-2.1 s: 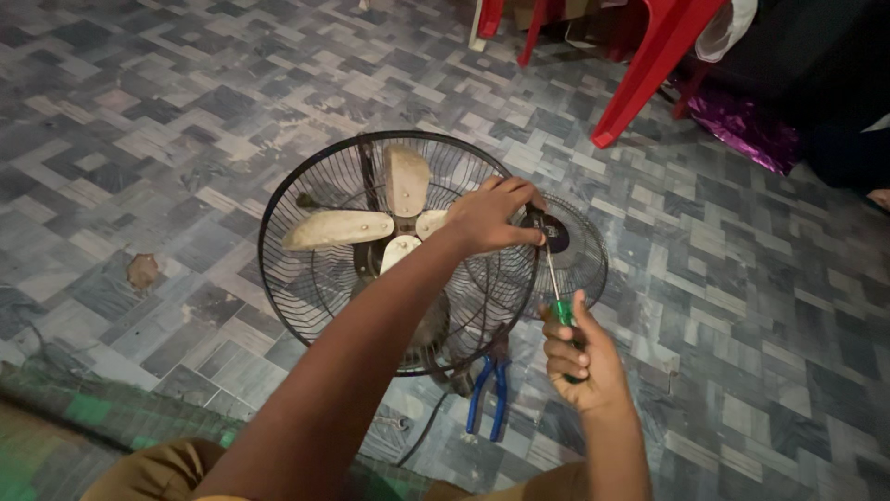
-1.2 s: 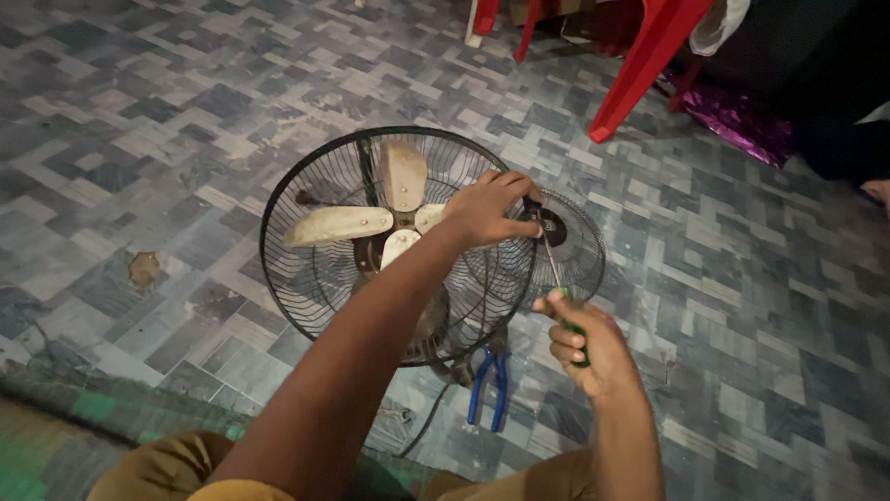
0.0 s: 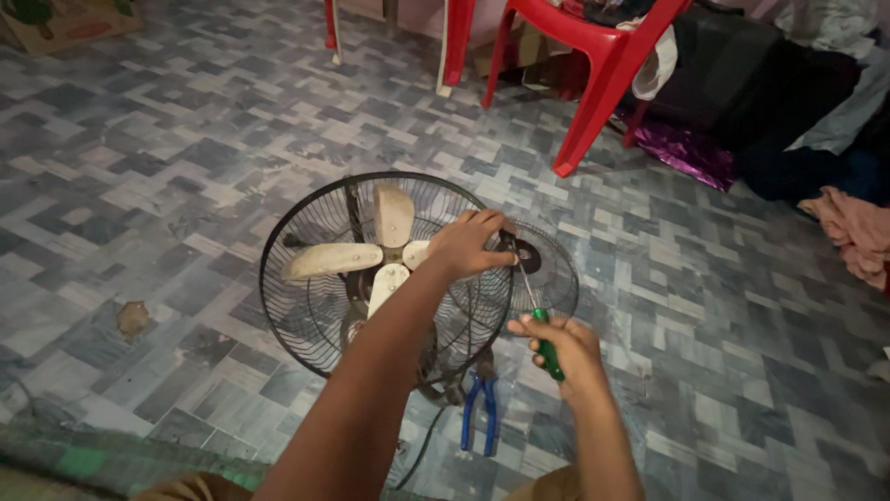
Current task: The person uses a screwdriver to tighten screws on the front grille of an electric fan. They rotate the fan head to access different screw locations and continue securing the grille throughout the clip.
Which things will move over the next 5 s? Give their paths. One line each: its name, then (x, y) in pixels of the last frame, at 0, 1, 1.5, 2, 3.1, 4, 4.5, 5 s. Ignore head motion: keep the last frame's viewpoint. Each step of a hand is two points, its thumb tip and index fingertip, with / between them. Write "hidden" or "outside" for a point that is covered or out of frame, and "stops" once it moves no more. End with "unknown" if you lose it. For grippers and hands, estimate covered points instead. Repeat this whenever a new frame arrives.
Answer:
right hand: (526, 318)/(527, 322) (548, 318)/(561, 317) (550, 314)/(542, 331) (552, 310)/(529, 327) (546, 316)/(551, 321) (543, 310)/(524, 332) (527, 315)/(526, 328) (521, 319)/(538, 319)

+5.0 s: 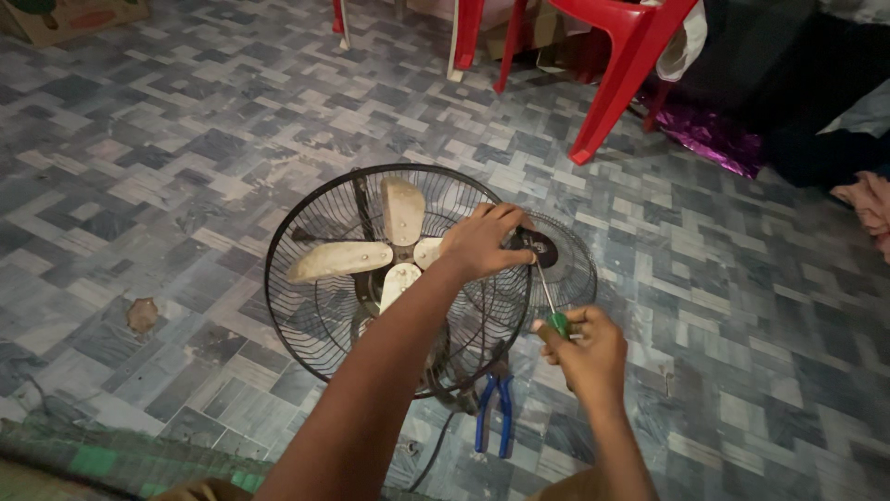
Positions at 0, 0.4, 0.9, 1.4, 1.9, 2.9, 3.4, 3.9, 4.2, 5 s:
right hand: (540, 321)/(558, 321) (572, 302)/(546, 316) (535, 327)/(552, 317) (558, 327)/(580, 308) (559, 314)/(560, 332) (557, 329)/(570, 330) (549, 329)/(574, 328) (549, 322)/(566, 327) (556, 322)/(564, 331) (555, 318)/(553, 339)

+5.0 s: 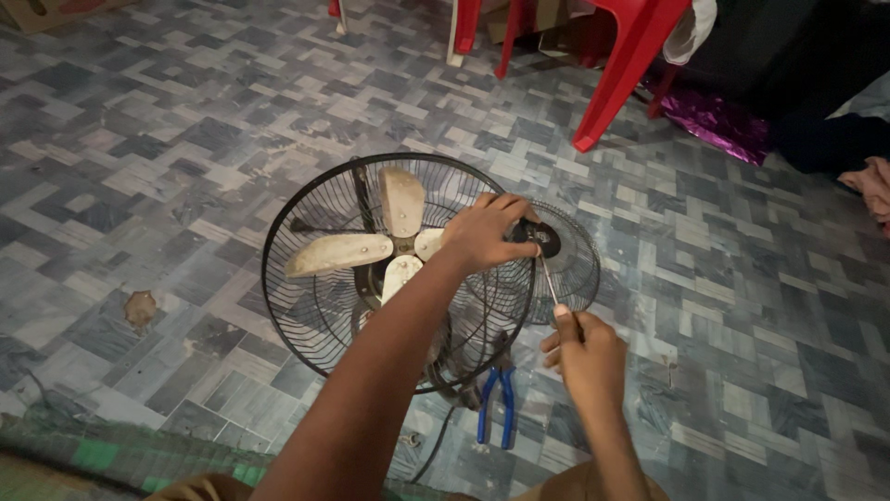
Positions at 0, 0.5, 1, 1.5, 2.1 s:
left hand: (533, 256)/(530, 220) (533, 257)/(531, 220) (533, 255)/(532, 200) (533, 256)/(532, 204) (534, 255)/(533, 208)
right hand: (556, 308)/(553, 329) (553, 308)/(550, 326) (579, 301)/(555, 311) (559, 319)/(570, 316) (568, 307)/(545, 311)

